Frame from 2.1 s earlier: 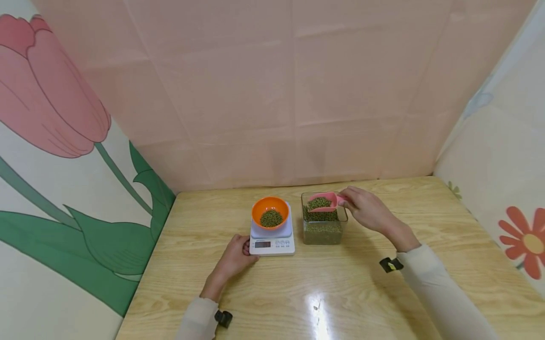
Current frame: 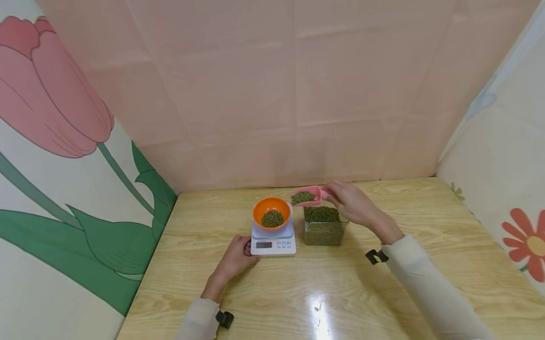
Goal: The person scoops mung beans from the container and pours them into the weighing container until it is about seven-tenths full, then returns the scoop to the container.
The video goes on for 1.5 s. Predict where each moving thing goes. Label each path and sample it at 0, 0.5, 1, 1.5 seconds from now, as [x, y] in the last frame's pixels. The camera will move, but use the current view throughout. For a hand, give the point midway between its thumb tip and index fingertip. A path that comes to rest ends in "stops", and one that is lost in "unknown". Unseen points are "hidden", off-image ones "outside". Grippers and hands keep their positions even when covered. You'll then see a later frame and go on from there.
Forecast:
pink plastic scoop: [310, 196] [302, 195] [297, 194] [292, 195]
right hand: [331, 195] [325, 194] [318, 192] [312, 192]

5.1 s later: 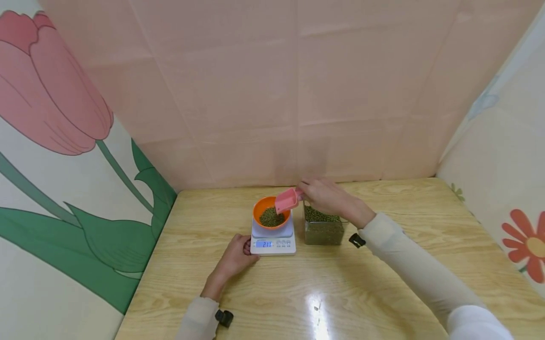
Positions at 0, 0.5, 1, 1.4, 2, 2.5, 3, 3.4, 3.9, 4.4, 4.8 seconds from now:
pink plastic scoop: [290, 199] [290, 199] [290, 201] [290, 201] [294, 200] [300, 200] [306, 199] [313, 197] [318, 196] [325, 197] [330, 198]
right hand: [308, 197] [309, 198] [309, 199] [310, 199] [315, 199] [320, 199] [328, 199] [335, 197] [339, 193] [347, 195] [350, 194]

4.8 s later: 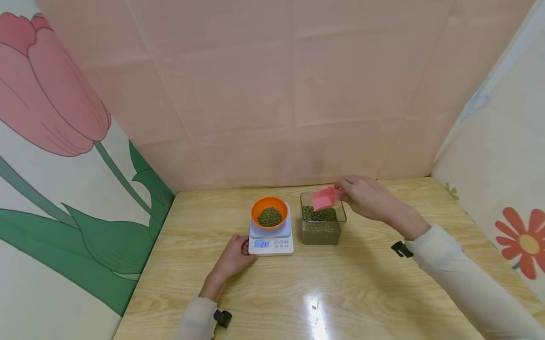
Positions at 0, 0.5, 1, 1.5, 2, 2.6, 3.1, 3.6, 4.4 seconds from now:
pink plastic scoop: [327, 197] [330, 198] [331, 200] [332, 204] [331, 207] [328, 209] [326, 210] [324, 211] [321, 212]
right hand: [347, 194] [350, 196] [349, 197] [350, 200] [348, 204] [345, 206] [344, 205] [343, 207] [337, 210]

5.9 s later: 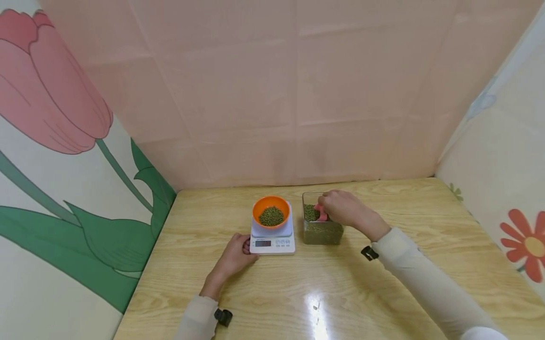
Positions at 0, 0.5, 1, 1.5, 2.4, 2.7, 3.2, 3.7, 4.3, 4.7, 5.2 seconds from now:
right hand: [333, 211] [335, 212] [335, 212] [336, 211] [336, 207] [337, 207] [339, 206] [340, 204] [342, 203] stops

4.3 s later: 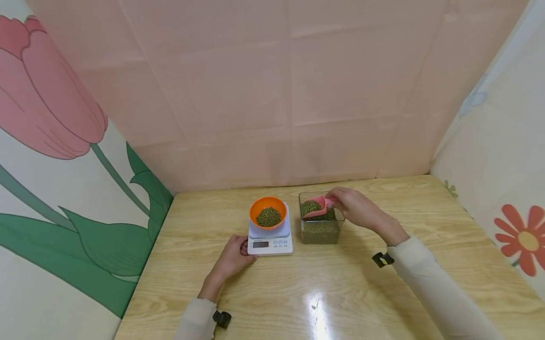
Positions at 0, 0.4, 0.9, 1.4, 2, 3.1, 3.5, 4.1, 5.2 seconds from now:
pink plastic scoop: [318, 207] [318, 205] [319, 204] [319, 202] [320, 201] [323, 200] [321, 198] [313, 195] [297, 196]
right hand: [338, 202] [339, 202] [340, 201] [342, 199] [343, 198] [346, 197] [344, 195] [335, 192] [318, 194]

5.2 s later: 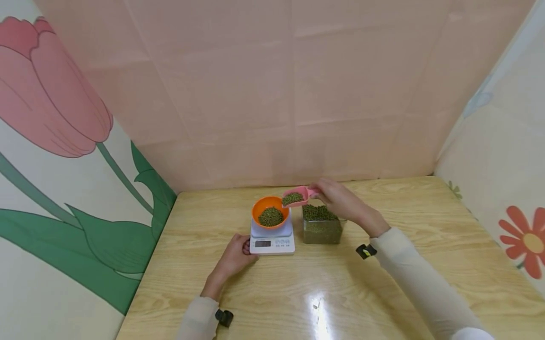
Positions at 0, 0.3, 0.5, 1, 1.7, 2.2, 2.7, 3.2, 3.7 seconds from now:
right hand: [320, 194] [316, 196] [314, 196] [313, 196] [310, 196] stops

